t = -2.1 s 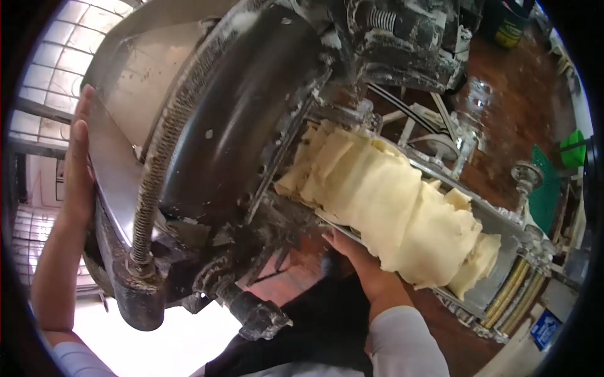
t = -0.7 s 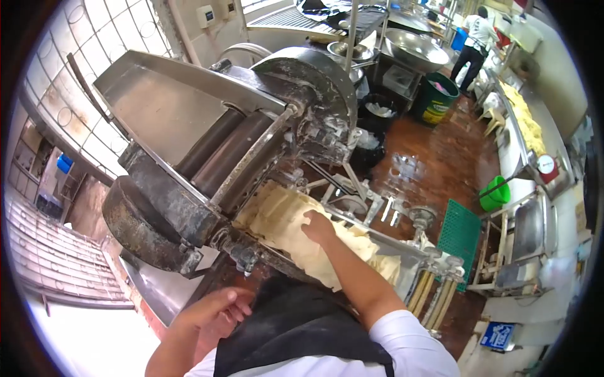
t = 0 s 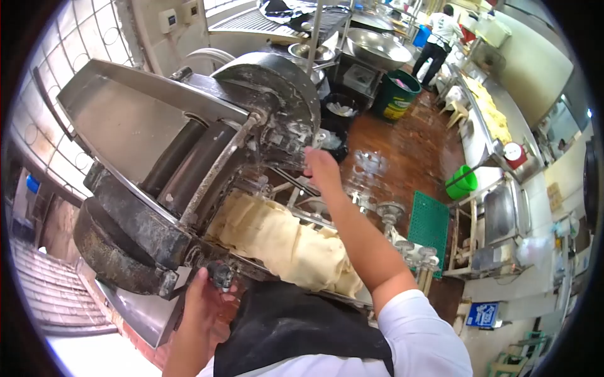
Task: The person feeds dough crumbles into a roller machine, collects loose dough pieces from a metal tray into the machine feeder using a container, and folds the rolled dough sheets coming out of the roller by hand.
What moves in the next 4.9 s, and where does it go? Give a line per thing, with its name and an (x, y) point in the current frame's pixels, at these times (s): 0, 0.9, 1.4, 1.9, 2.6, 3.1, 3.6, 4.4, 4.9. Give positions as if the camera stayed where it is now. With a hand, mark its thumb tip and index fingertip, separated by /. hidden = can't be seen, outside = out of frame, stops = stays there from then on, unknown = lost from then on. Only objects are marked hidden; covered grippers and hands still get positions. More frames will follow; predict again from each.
pale dough sheet bundle: (307, 254) (307, 254) (307, 254) (307, 254) (303, 252) (278, 239) (275, 234) (269, 231) (281, 243)
left hand: (202, 268)/(222, 267) (205, 266)/(227, 270) (225, 285)/(224, 266) (229, 284)/(237, 263) (293, 255)/(280, 239) (257, 226)/(264, 228) (262, 239)/(250, 232) (254, 234)/(248, 229) (250, 230)/(236, 224)
right hand: (306, 152)/(304, 159) (302, 152)/(304, 153) (293, 155)/(295, 149) (306, 172)/(313, 156) (332, 261)/(334, 259) (275, 224)/(276, 223) (293, 233)/(295, 237) (272, 236)/(281, 230) (295, 243)/(299, 238)

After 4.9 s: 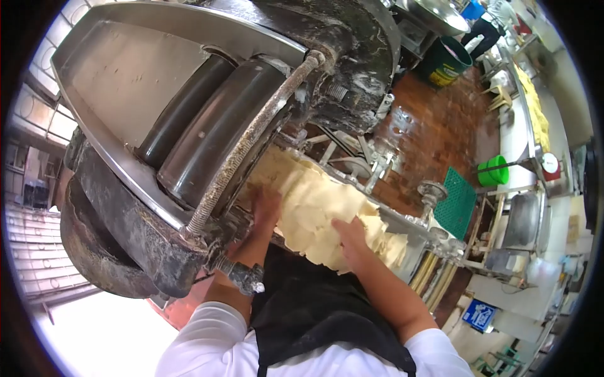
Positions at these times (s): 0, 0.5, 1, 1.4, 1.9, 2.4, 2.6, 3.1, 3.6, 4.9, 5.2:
pale dough sheet bundle: (316, 217) (320, 216) (333, 221) (361, 235) (368, 240) (347, 238) (349, 239) (358, 248) (359, 242) (371, 241) (376, 238)
left hand: (279, 194)/(263, 184) (288, 203)/(278, 195) (309, 222)/(295, 210) (341, 239)/(330, 226) (344, 247)/(337, 236) (310, 215)/(312, 224) (313, 216)/(316, 223) (323, 217)/(345, 223) (333, 210)/(337, 214) (357, 238)/(348, 220) (355, 233)/(344, 220)
right hand: (334, 220)/(337, 212) (341, 217)/(342, 210) (352, 224)/(352, 214) (382, 237)/(379, 228) (392, 246)/(393, 242) (324, 208)/(341, 189) (328, 217)/(340, 201) (328, 220)/(345, 214) (333, 239)/(340, 232) (384, 241)/(395, 241) (387, 243)/(388, 241)

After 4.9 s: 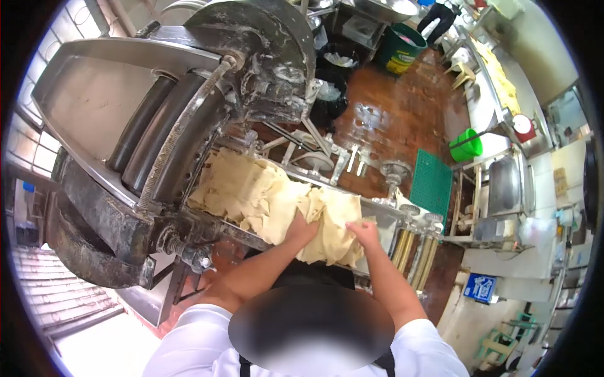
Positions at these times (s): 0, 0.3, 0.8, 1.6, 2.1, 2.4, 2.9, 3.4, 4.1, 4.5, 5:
pale dough sheet bundle: (332, 224) (336, 221) (361, 216) (56, 57) (124, 103) (124, 106) (131, 112) (141, 115) (144, 123) (232, 178) (259, 189)
left hand: (317, 224)/(306, 208) (314, 219)/(303, 209) (346, 215)/(347, 197) unknown
right hand: (348, 224)/(362, 223) (351, 224)/(354, 224) (399, 219)/(385, 212) outside (236, 32)/(224, 37) (320, 99)/(303, 99) (275, 150)/(266, 151) (198, 136)/(182, 139) (211, 149)/(202, 151) (251, 169)/(248, 166) (308, 191)/(300, 187)

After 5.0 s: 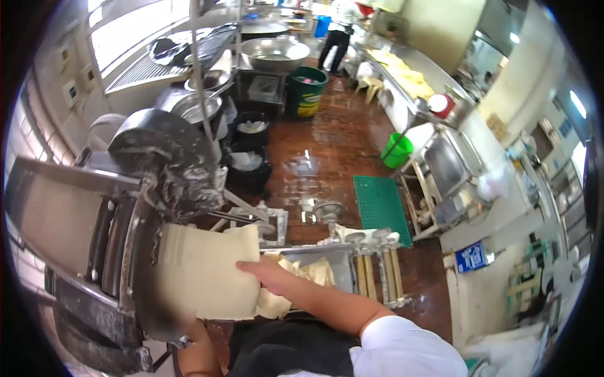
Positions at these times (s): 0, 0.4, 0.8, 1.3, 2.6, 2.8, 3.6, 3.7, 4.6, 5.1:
pale dough sheet bundle: (210, 271) (236, 276) (276, 274) (346, 278) stops
bunch of ragged dough pieces: (278, 287) (278, 287) (278, 287) (244, 282) (241, 281) (240, 281) (228, 278) (227, 276) (220, 278) (212, 275)
left hand: (189, 282)/(187, 281) (230, 277)/(220, 267) (286, 304)/(284, 287) (259, 297)/(234, 278) (222, 285)/(218, 280) (223, 285)/(218, 280) (230, 289)/(208, 279) (232, 290)/(211, 280) (218, 289)/(211, 281) (207, 286)/(210, 282)
right hand: (239, 263)/(235, 261) (261, 264)/(255, 269) (285, 258)/(277, 262) (357, 264)/(363, 260) (279, 290)/(287, 279) (266, 283)/(271, 277) (232, 272)/(245, 261) (230, 282)/(245, 269) (215, 277)/(228, 276) (206, 268)/(222, 268)

